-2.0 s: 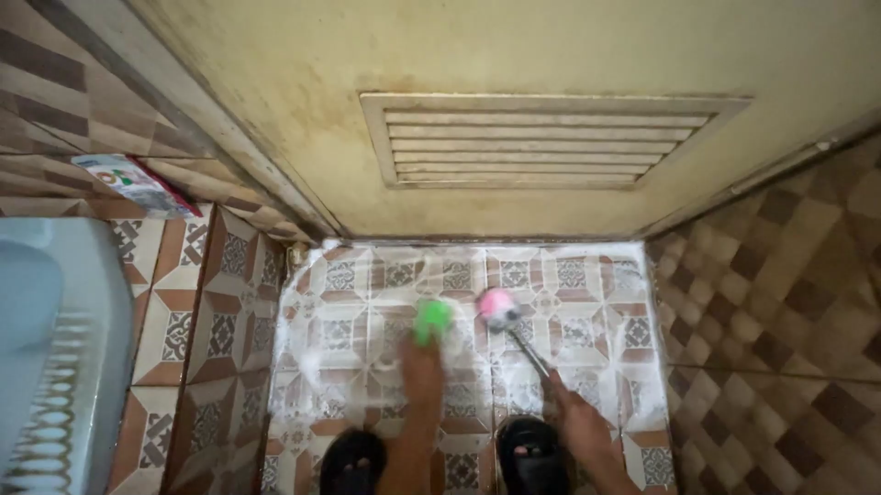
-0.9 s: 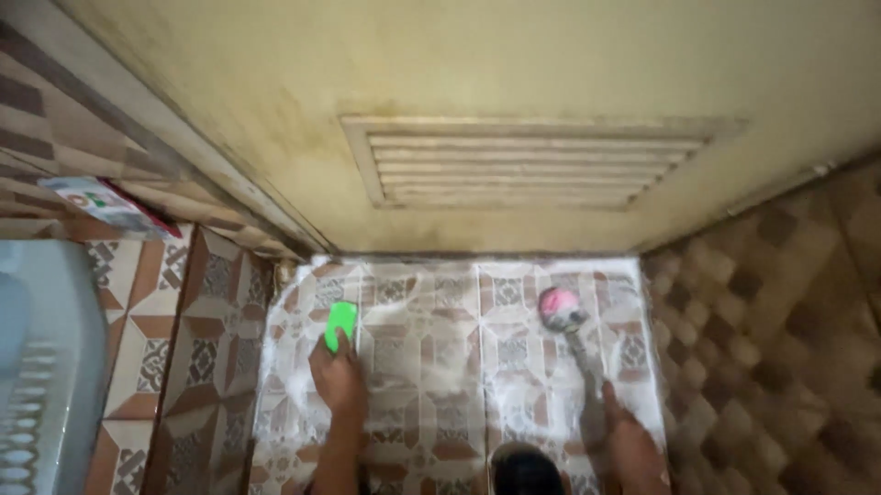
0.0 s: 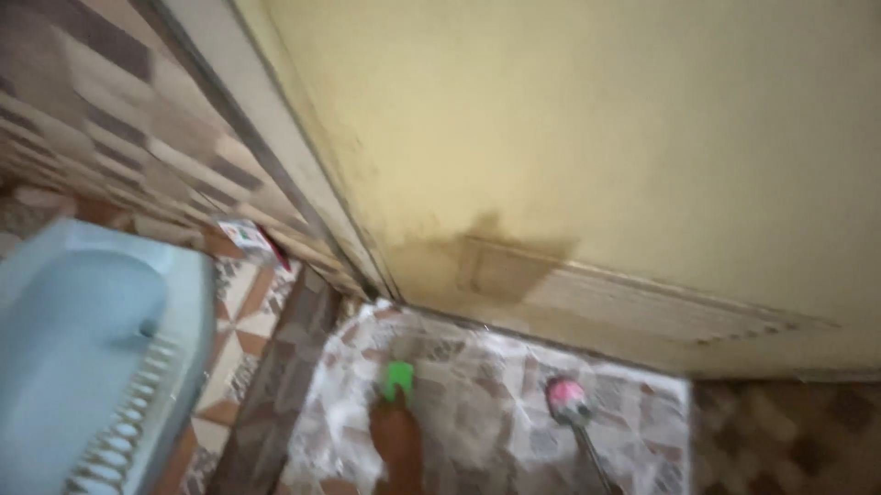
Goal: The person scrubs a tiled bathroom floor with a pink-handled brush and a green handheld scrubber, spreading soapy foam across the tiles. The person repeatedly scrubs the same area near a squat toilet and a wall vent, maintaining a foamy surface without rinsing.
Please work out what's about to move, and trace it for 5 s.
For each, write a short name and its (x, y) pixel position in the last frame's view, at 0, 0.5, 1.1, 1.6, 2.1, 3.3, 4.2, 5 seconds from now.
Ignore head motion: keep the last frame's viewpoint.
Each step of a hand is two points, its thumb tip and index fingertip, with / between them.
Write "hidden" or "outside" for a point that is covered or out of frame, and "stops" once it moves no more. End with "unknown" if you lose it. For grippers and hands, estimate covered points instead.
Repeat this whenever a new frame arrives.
green handheld scrub brush: (398, 380) (388, 333) (382, 362) (407, 374) (449, 399) (423, 383) (464, 393) (411, 369)
pink-headed toilet brush with metal handle: (535, 393) (490, 378) (589, 402) (546, 420) (519, 424) (482, 393) (560, 400) (636, 462)
left hand: (398, 405)/(396, 384) (386, 354)/(384, 339) (392, 373)/(387, 353) (395, 399)/(401, 386) (429, 425)/(439, 405) (426, 410)/(420, 397) (464, 420)/(456, 401) (418, 387)/(399, 379)

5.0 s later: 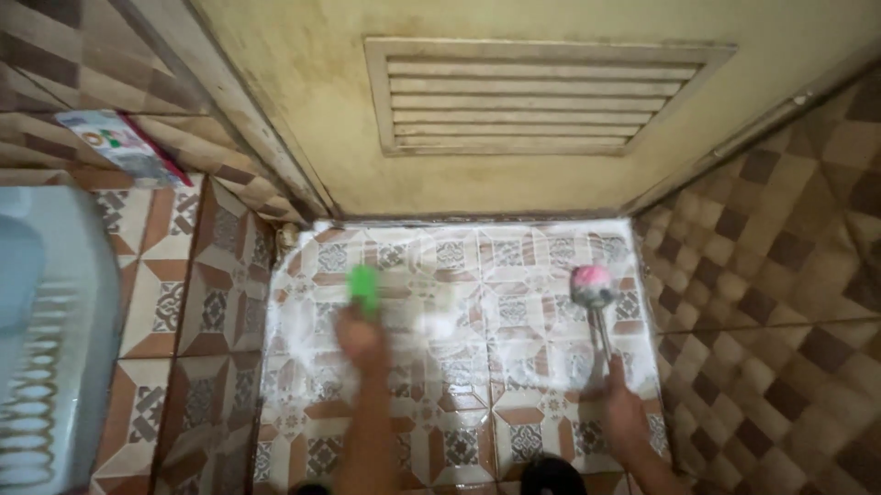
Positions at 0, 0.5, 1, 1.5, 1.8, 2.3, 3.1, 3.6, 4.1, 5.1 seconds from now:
green handheld scrub brush: (363, 290) (417, 308) (407, 316) (365, 310) (399, 310) (389, 312) (416, 306) (354, 341) (539, 295) (318, 362)
pink-headed toilet brush with metal handle: (596, 311) (507, 277) (451, 311) (535, 327) (522, 269) (472, 334) (314, 239) (285, 284) (297, 277) (280, 265)
left hand: (375, 305)/(353, 304) (428, 331)/(411, 317) (423, 335)/(406, 324) (377, 329)/(369, 321) (402, 328)/(395, 326) (404, 333)/(388, 327) (355, 271)/(346, 276) (287, 313)/(290, 320) (291, 311)/(293, 315) (280, 301)/(292, 309)
right hand: (618, 358)/(604, 372) (535, 365)/(540, 310) (494, 340)/(481, 376) (545, 412)/(552, 385) (545, 343)/(541, 317) (518, 405)/(513, 365) (359, 312)/(350, 301) (358, 358)/(371, 337) (526, 334)/(546, 298) (317, 363)/(336, 364)

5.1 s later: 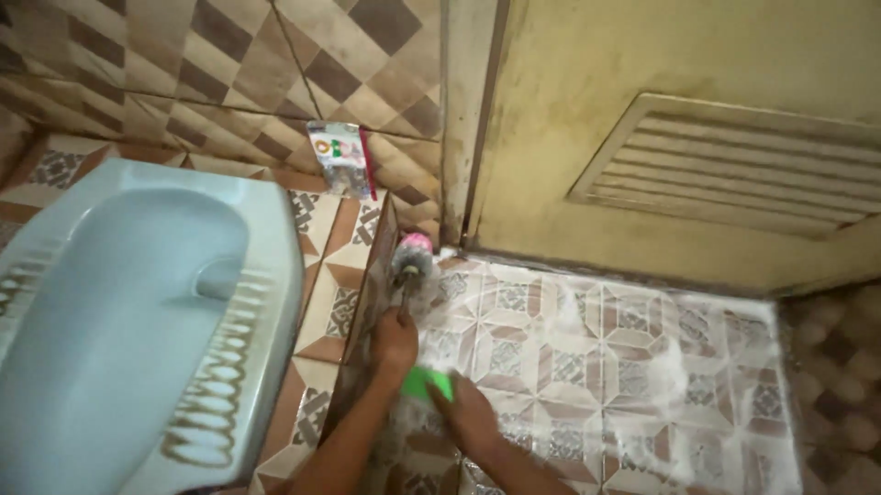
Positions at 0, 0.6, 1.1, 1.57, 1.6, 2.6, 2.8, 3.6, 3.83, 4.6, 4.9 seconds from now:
green handheld scrub brush: (427, 384) (546, 297) (614, 343) (712, 352) (737, 368) (660, 340) (744, 336) (555, 344) (734, 376) (664, 342) (501, 398)
pink-headed toilet brush with metal handle: (407, 279) (413, 292) (493, 331) (445, 312) (444, 311) (534, 317) (538, 315) (486, 293) (447, 296) (422, 316) (429, 307)
left hand: (403, 315)/(410, 324) (406, 335)/(412, 337) (463, 364)/(459, 368) (423, 350)/(416, 343) (421, 347)/(413, 342) (507, 353)/(497, 345) (512, 344)/(501, 342) (466, 318)/(455, 333) (424, 327)/(421, 338) (399, 358)/(396, 365) (408, 342)/(402, 349)
right hand: (428, 385)/(441, 389) (552, 327)/(551, 300) (608, 382)/(613, 363) (696, 378)/(710, 368) (718, 389)/(734, 379) (658, 369)/(665, 343) (728, 367)/(749, 339) (576, 364)/(575, 338) (689, 388)/(710, 380) (643, 360)/(666, 348) (516, 406)/(525, 413)

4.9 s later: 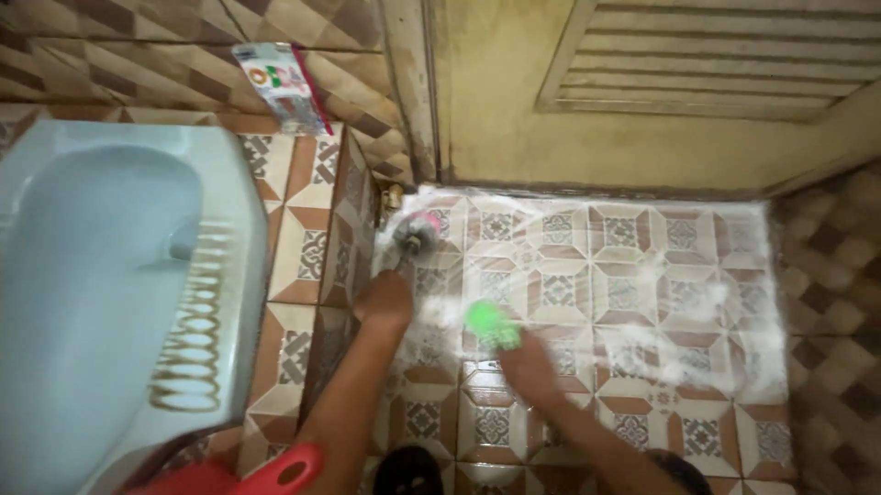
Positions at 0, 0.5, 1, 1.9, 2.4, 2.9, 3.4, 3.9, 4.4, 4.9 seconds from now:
green handheld scrub brush: (491, 326) (528, 217) (709, 276) (757, 291) (646, 260) (578, 316) (527, 252) (601, 262) (676, 272) (626, 246)
pink-headed toilet brush with metal handle: (410, 246) (396, 236) (401, 239) (415, 241) (437, 240) (431, 245) (409, 221) (414, 210) (415, 245) (478, 256)
left hand: (392, 283)/(389, 291) (379, 280)/(374, 288) (387, 277)/(381, 292) (398, 289)/(389, 298) (415, 280)/(404, 293) (405, 286)/(406, 300) (395, 256)/(397, 278) (398, 252)/(400, 271) (396, 292)/(389, 298) (460, 286)/(447, 298)
right hand: (506, 331)/(517, 338) (532, 243)/(531, 232) (690, 289)/(715, 303) (715, 331)/(761, 295) (646, 286)/(653, 291) (569, 348)/(574, 345) (531, 286)/(529, 255) (415, 326)/(415, 307) (651, 310)/(677, 272) (664, 283)/(641, 251)

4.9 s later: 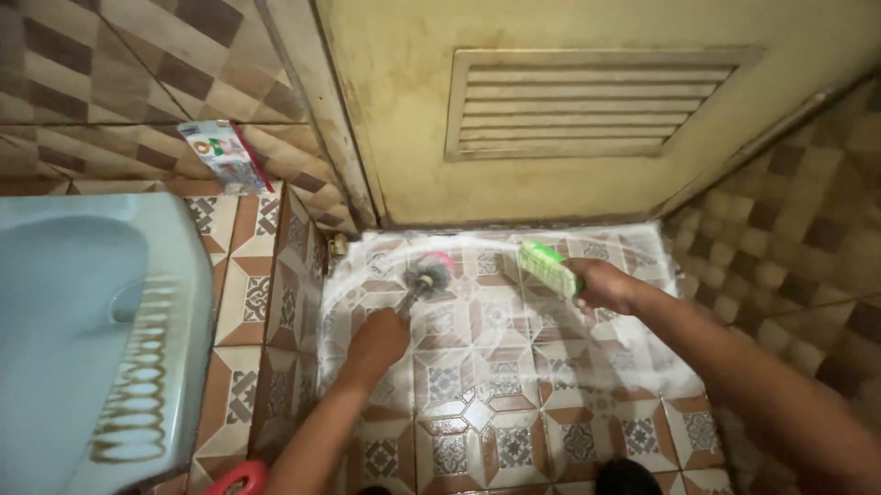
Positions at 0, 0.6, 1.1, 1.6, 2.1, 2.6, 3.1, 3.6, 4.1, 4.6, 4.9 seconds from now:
green handheld scrub brush: (548, 268) (530, 240) (525, 247) (541, 213) (519, 245) (501, 241) (500, 251) (566, 246) (508, 226) (491, 254) (506, 224)
pink-headed toilet brush with metal handle: (420, 287) (481, 274) (475, 277) (468, 252) (461, 265) (461, 259) (454, 254) (423, 253) (444, 270) (421, 250) (437, 260)
left hand: (405, 316)/(395, 330) (465, 313)/(455, 327) (456, 319)/(454, 330) (441, 300)/(440, 313) (435, 306)/(429, 319) (449, 298)/(436, 326) (438, 292)/(430, 326) (413, 292)/(418, 293) (424, 303)/(420, 326) (407, 289)/(409, 315) (421, 304)/(420, 327)
right hand: (582, 296)/(561, 271) (546, 249)/(533, 239) (545, 251)/(533, 241) (545, 245)/(550, 213) (539, 263)/(530, 239) (515, 271)/(511, 240) (523, 280)/(515, 250) (547, 280)/(544, 257) (497, 263)/(517, 233) (516, 283)/(516, 246) (504, 258)/(527, 224)

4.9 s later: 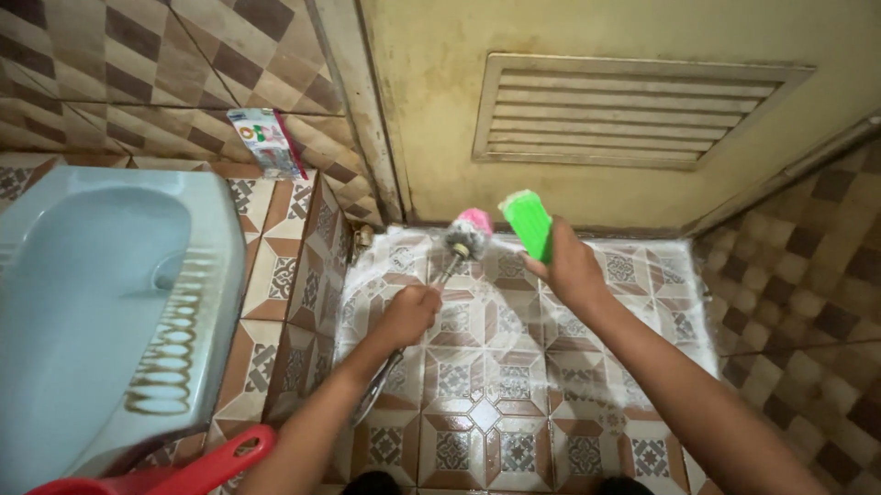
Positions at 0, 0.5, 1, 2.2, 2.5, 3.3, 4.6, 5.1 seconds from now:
green handheld scrub brush: (529, 226) (532, 250) (523, 260) (539, 290) (617, 287) (505, 308) (401, 296) (533, 254)
pink-headed toilet brush with metal handle: (457, 256) (478, 273) (473, 278) (478, 312) (400, 305) (400, 297) (341, 352) (353, 305)
left hand: (437, 297)/(435, 319) (451, 309)/(440, 334) (450, 317)/(434, 331) (442, 338)/(428, 356) (376, 342)/(372, 349) (395, 322)/(390, 330) (350, 401)/(344, 391) (352, 348)/(355, 333)
right hand: (523, 259)/(550, 228) (541, 267)/(549, 236) (539, 276)/(541, 243) (557, 300)/(562, 271) (609, 318)/(646, 294) (514, 335)/(516, 299) (399, 294)/(419, 288) (539, 289)/(533, 253)

